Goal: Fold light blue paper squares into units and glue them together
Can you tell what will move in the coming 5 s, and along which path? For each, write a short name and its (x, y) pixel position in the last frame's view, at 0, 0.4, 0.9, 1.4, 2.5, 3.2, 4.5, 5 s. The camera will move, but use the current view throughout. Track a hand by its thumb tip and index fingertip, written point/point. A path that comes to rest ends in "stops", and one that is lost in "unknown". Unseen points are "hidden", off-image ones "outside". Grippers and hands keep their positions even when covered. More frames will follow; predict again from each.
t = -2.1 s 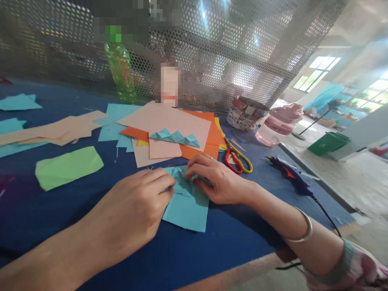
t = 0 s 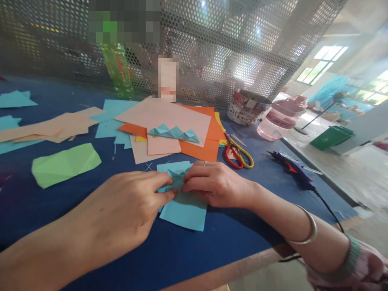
left hand: (155, 195)/(176, 200) (159, 197)/(168, 205) (158, 198)/(167, 207) (160, 198)/(168, 210) (154, 194)/(180, 193) (157, 194)/(181, 194) (156, 197)/(179, 199) (157, 197)/(178, 200)
right hand: (190, 186)/(184, 196) (200, 185)/(191, 197) (195, 192)/(195, 199) (199, 191)/(190, 199) (187, 185)/(185, 189) (189, 186)/(185, 193) (203, 185)/(189, 197) (199, 186)/(195, 197)

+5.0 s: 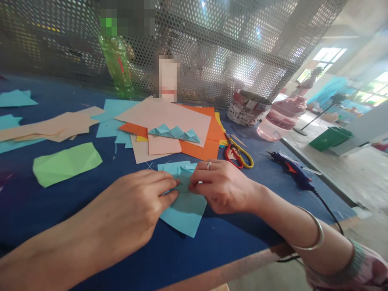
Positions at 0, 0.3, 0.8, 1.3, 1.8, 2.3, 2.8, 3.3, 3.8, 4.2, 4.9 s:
left hand: (158, 196)/(179, 200) (156, 197)/(178, 199) (156, 195)/(179, 200) (155, 193)/(185, 187) (156, 193)/(178, 197) (159, 189)/(180, 192) (158, 191)/(173, 199) (156, 191)/(175, 196) (159, 192)/(176, 196) (162, 190)/(173, 199) (159, 195)/(175, 197)
right hand: (200, 186)/(196, 197) (198, 190)/(197, 199) (208, 175)/(187, 180) (199, 178)/(192, 185) (187, 188)/(185, 192) (193, 186)/(190, 188) (189, 183)/(184, 188) (191, 184)/(187, 193) (193, 182)/(187, 192) (197, 184)/(187, 193) (197, 185)/(185, 193)

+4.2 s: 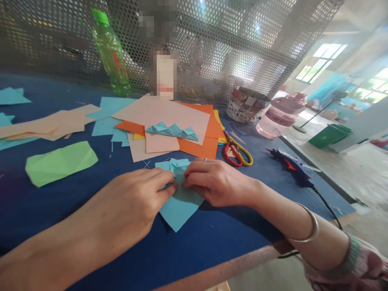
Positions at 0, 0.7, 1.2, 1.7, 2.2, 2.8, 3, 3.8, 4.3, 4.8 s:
light blue folded paper unit: (179, 174) (179, 175) (183, 178) (185, 177) (173, 176) (169, 177) (169, 171) (171, 171) stops
left hand: (159, 189)/(171, 198) (156, 193)/(173, 196) (154, 192)/(170, 199) (150, 194)/(172, 197) (165, 157)/(166, 148) (173, 170)/(168, 166) (172, 165)/(165, 164) (177, 170)/(172, 165) (176, 170)/(169, 167) (169, 177)/(178, 163)
right hand: (195, 182)/(185, 191) (195, 183)/(183, 192) (205, 172)/(185, 178) (202, 169)/(186, 176) (196, 169)/(186, 176) (187, 165)/(179, 162) (178, 178)/(190, 186) (178, 171)/(183, 172) (173, 197)/(179, 176) (194, 166)/(191, 176)

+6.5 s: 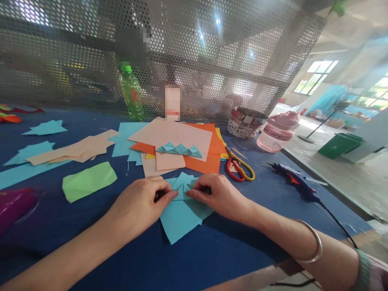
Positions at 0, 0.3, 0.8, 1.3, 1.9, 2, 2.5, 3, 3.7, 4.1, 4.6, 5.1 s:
light blue folded paper unit: (182, 190) (182, 191) (182, 192) (183, 193) (181, 193) (182, 193) (183, 193) (184, 195) (182, 190) (184, 193) (183, 191) (188, 196)
left hand: (176, 189)/(169, 203) (175, 191)/(168, 197) (178, 195)/(171, 196) (173, 191)/(171, 197) (174, 192)/(174, 200) (174, 192)/(174, 201) (175, 193)/(175, 203) (183, 196)/(182, 193) (182, 196)/(169, 207) (182, 197)/(169, 212) (181, 194)/(167, 208) (186, 199)/(176, 212)
right hand: (187, 193)/(199, 200) (187, 195)/(195, 196) (187, 197)/(191, 191) (188, 194)/(181, 188) (184, 201)/(183, 191) (185, 201)/(184, 192) (185, 198)/(189, 197) (189, 192)/(194, 199) (184, 196)/(185, 190) (186, 197)/(189, 201) (186, 194)/(192, 200) (184, 204)/(195, 210)

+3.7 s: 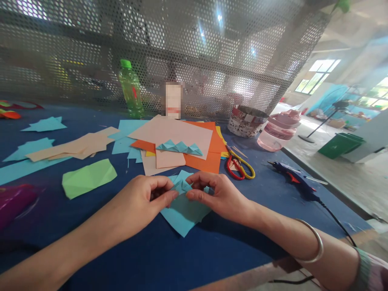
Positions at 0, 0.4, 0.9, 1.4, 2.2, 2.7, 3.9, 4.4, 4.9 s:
light blue folded paper unit: (182, 188) (183, 191) (182, 188) (188, 193) (184, 190) (182, 187) (181, 196) stops
left hand: (181, 194)/(168, 204) (182, 194)/(168, 209) (181, 191)/(166, 205) (185, 196)/(176, 209) (181, 196)/(161, 208) (178, 196)/(156, 205) (180, 195)/(177, 195) (178, 199)/(178, 197) (174, 199)/(178, 190)
right hand: (184, 194)/(184, 188) (186, 195)/(189, 199) (186, 192)/(192, 198) (184, 201)/(195, 207) (186, 195)/(190, 204) (190, 191)/(189, 197) (187, 197)/(183, 190) (188, 198)/(184, 195) (188, 198)/(179, 195)

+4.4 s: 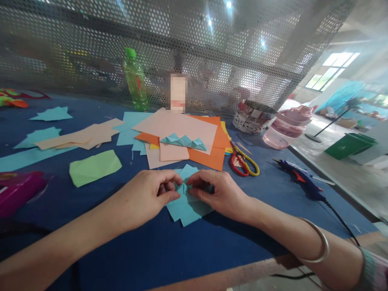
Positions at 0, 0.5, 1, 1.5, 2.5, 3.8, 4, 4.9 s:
left hand: (181, 192)/(181, 190) (177, 191)/(181, 183) (177, 193)/(181, 187) (177, 193)/(181, 188) (174, 193)/(173, 185) (175, 193)/(174, 196) (175, 192)/(175, 196) (173, 192)/(171, 207)
right hand: (191, 191)/(187, 188) (191, 192)/(182, 188) (193, 194)/(183, 189) (192, 193)/(183, 190) (192, 194)/(178, 186) (193, 194)/(185, 194) (192, 194)/(185, 195) (193, 193)/(185, 202)

